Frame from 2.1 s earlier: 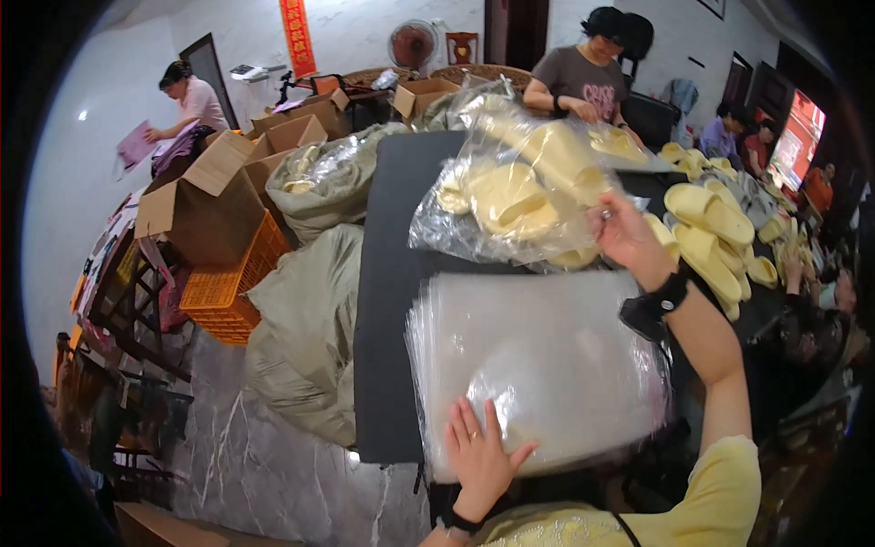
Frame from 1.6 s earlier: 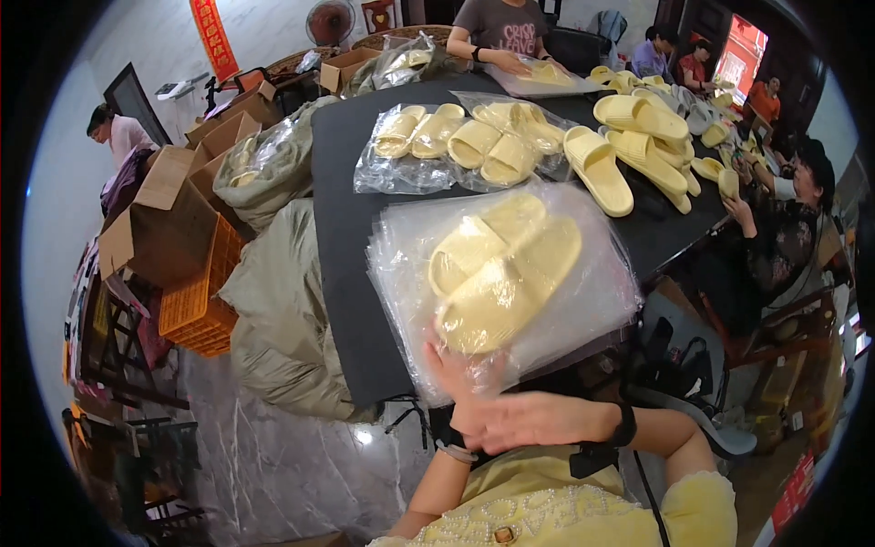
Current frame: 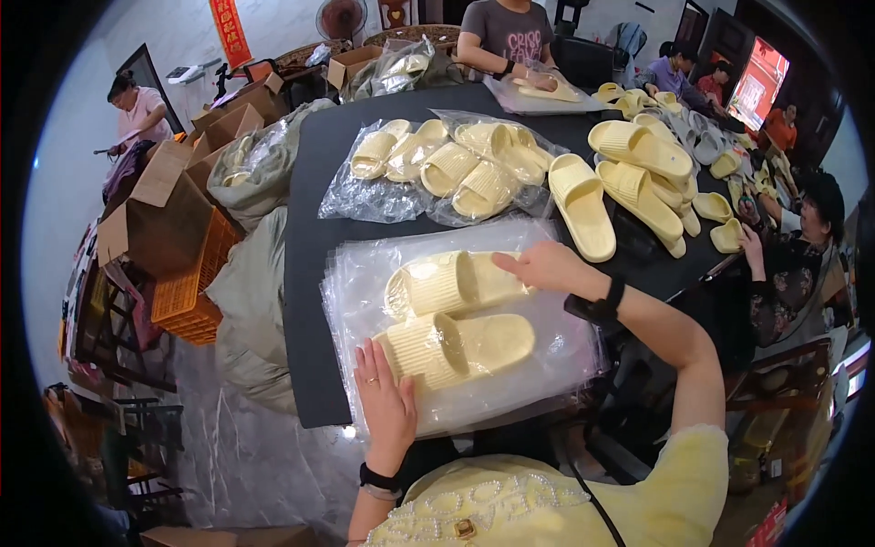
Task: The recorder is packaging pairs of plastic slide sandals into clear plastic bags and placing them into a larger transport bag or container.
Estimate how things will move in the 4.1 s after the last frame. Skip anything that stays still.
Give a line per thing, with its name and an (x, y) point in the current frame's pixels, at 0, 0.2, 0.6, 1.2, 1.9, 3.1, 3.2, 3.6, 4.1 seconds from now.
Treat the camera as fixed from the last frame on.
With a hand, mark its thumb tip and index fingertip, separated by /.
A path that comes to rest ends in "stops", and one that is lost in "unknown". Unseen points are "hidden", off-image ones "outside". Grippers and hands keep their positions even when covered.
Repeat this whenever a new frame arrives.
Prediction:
pair of yellow slide sandals: (454, 317) (456, 318) (456, 319) (456, 319) (436, 322) (433, 357) (416, 364) (466, 258) (534, 281)
left hand: (409, 380)/(379, 347) (420, 384)/(378, 352) (423, 384)/(375, 353) (420, 383)/(372, 354) (415, 380)/(369, 356) (411, 387)/(377, 358) (409, 392)/(378, 363) (440, 386)/(381, 354) (431, 388)/(374, 356)
right hand: (501, 263)/(527, 273) (494, 264)/(524, 271) (554, 254)/(542, 266) (573, 296)/(565, 307) (451, 328)/(440, 314) (468, 349)/(443, 338) (439, 356)/(424, 353) (465, 260)/(462, 248) (540, 281)/(538, 267)

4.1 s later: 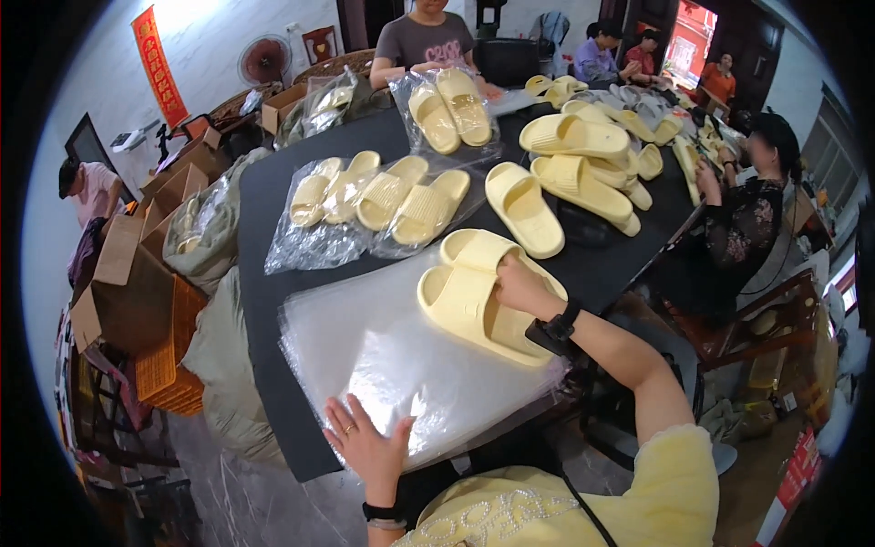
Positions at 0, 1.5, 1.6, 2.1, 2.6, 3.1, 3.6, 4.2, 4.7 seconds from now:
pair of yellow slide sandals: (488, 294) (531, 234) stops
pair of yellow slide sandals: (412, 200) (412, 200) (412, 200) (412, 200) (418, 200) (425, 193) (401, 168) (415, 340) (437, 341)
clear plastic bag: (416, 206) (416, 206) (416, 206) (416, 206) (420, 204) (414, 193) (388, 170) (404, 353) (424, 356)
left hand: (409, 419)/(347, 400) (413, 414)/(351, 394) (414, 414)/(351, 394) (376, 357)/(374, 332) (391, 232)/(390, 240) (408, 211)/(401, 228) (336, 191)/(345, 190) (334, 422)/(332, 415) (353, 415)/(343, 407)
right hand: (496, 292)/(491, 278) (415, 290)/(396, 302) (408, 293)/(391, 305) (409, 304)/(389, 316) (408, 308)/(395, 319) (400, 316)/(389, 321) (413, 286)/(383, 308) (367, 228)/(349, 236) (478, 246)/(447, 254)

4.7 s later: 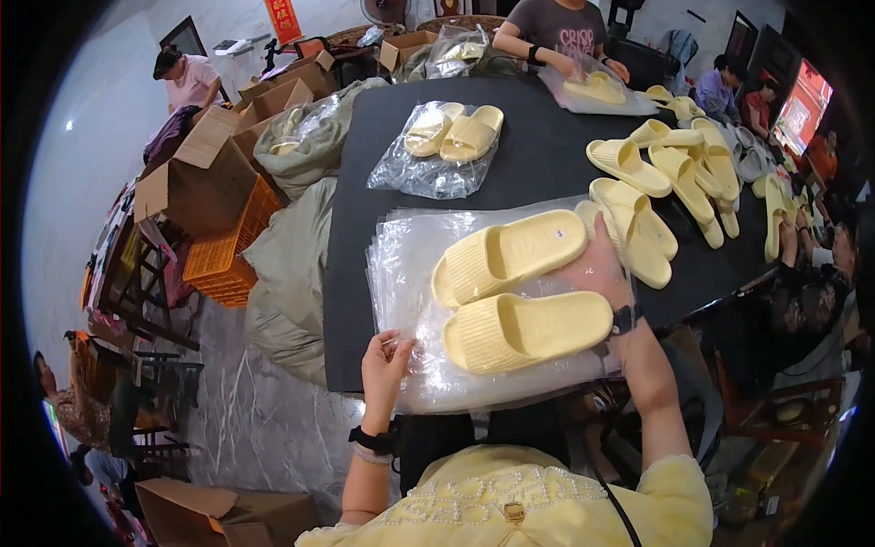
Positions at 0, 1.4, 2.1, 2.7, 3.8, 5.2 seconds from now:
pair of yellow slide sandals: (517, 294) (501, 303) (615, 265) (455, 331) (564, 281) (624, 232)
clear plastic bag: (503, 304) (497, 309) (497, 305) (480, 296) stops
left hand: (405, 344)/(398, 335) (439, 352)/(411, 318) (460, 359)/(419, 319) (437, 362)/(419, 329) (451, 364)/(405, 324) (467, 356)/(426, 317)
right hand: (581, 218)/(549, 217) (540, 325)/(526, 284) (619, 271)/(615, 260) (472, 331)/(461, 323) (572, 284)/(573, 273) (529, 316)/(521, 310)

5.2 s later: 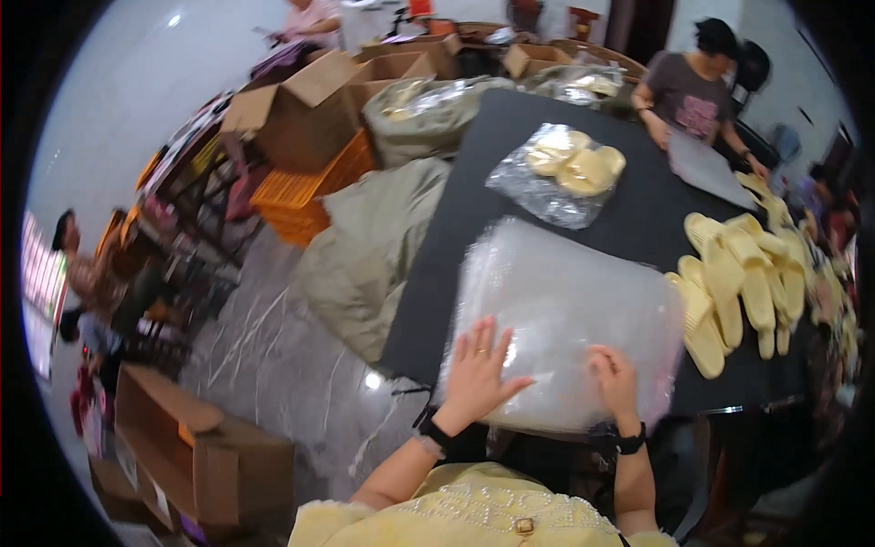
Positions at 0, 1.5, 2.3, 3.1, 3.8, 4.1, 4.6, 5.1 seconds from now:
large green woven sack: (369, 253) (383, 234) (357, 219) stops
bagged grey and black sandals: hidden (457, 236) (437, 240) (385, 237) (516, 103) (531, 142) stops
bagged pair of yellow sandals: hidden hidden hidden hidden hidden (410, 293) (403, 297) (373, 207)
left hand: (529, 379)/(505, 329) (358, 200)/(360, 202) (453, 233)/(422, 228) (364, 246)/(360, 250) (477, 138)/(485, 127) (434, 208)/(432, 219) (392, 259)/(384, 258) (342, 172)/(343, 178)
right hand: (596, 362)/(590, 355) (620, 358)/(613, 359) (622, 365)/(616, 366) (611, 354)/(604, 352) (610, 356)/(604, 353) (612, 361)/(606, 360) (611, 363)/(604, 360) (608, 356)/(601, 352)

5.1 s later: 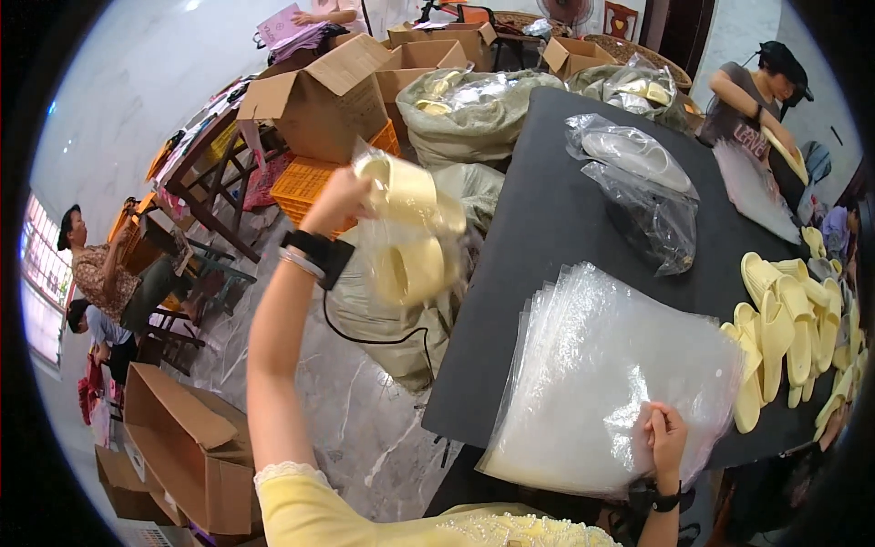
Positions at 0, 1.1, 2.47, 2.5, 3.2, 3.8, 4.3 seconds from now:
large green woven sack: (390, 312) (409, 245) (411, 255) (409, 253) (401, 240) stops
bagged pair of yellow sandals: (409, 230) (592, 161) stops
bunch of bagged yellow sandals: hidden hidden (474, 309) (474, 309) (497, 316) (464, 309) (438, 289)
left hand: (370, 182)/(372, 190) (462, 255)/(436, 260) (410, 254)/(410, 239) (417, 256)/(414, 238) (489, 334)/(486, 304) (434, 300)/(428, 288) (385, 282)/(386, 280)
right hand: (656, 413)/(650, 407) (656, 430)/(651, 428) (677, 429)/(670, 427) (678, 429)/(672, 427) (690, 422)/(681, 431) (679, 422)/(672, 423) (666, 422)/(660, 421)

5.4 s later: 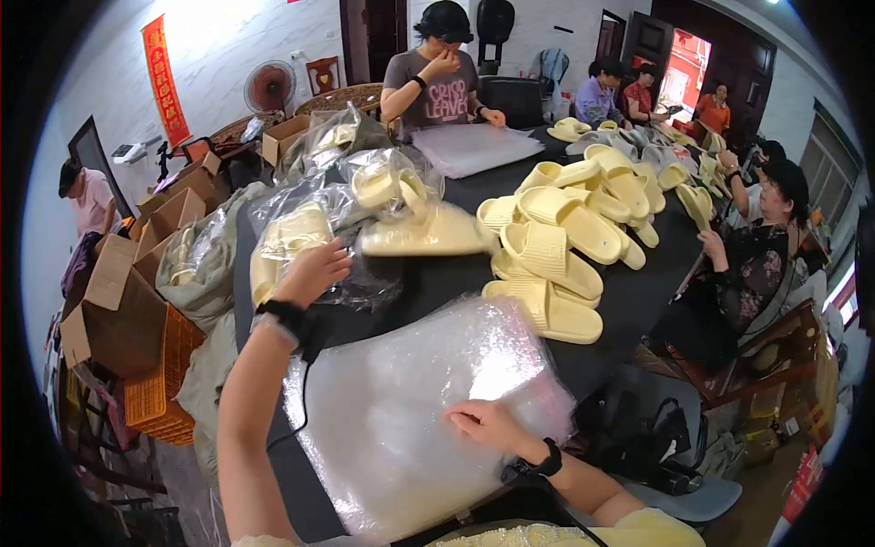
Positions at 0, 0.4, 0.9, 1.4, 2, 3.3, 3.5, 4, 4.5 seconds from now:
bunch of bagged yellow sandals: (413, 212) (401, 245) stops
bagged pair of black sandals: hidden hidden (335, 443) (343, 436) (345, 432) (337, 428) (322, 429) (293, 417) (312, 410)
bagged pair of yellow sandals: (338, 460) (338, 460) (338, 460) (338, 460) (338, 460) (361, 452) (348, 456) (334, 461) (356, 459)
left hand: (327, 240)/(339, 242) (226, 416)/(236, 417) (346, 443)/(334, 433) (370, 459)/(352, 438) (372, 468)/(357, 440) (359, 453)/(352, 438) (341, 456)/(333, 443) (308, 452)/(301, 442) (324, 441)/(321, 432)
right hand: (459, 418)/(452, 414) (478, 404)/(469, 403) (521, 382)/(519, 384) (511, 377)/(517, 389) (540, 381)/(535, 368) (535, 386)/(530, 385) (523, 382)/(520, 386) (508, 383)/(504, 384) (515, 382)/(512, 387)

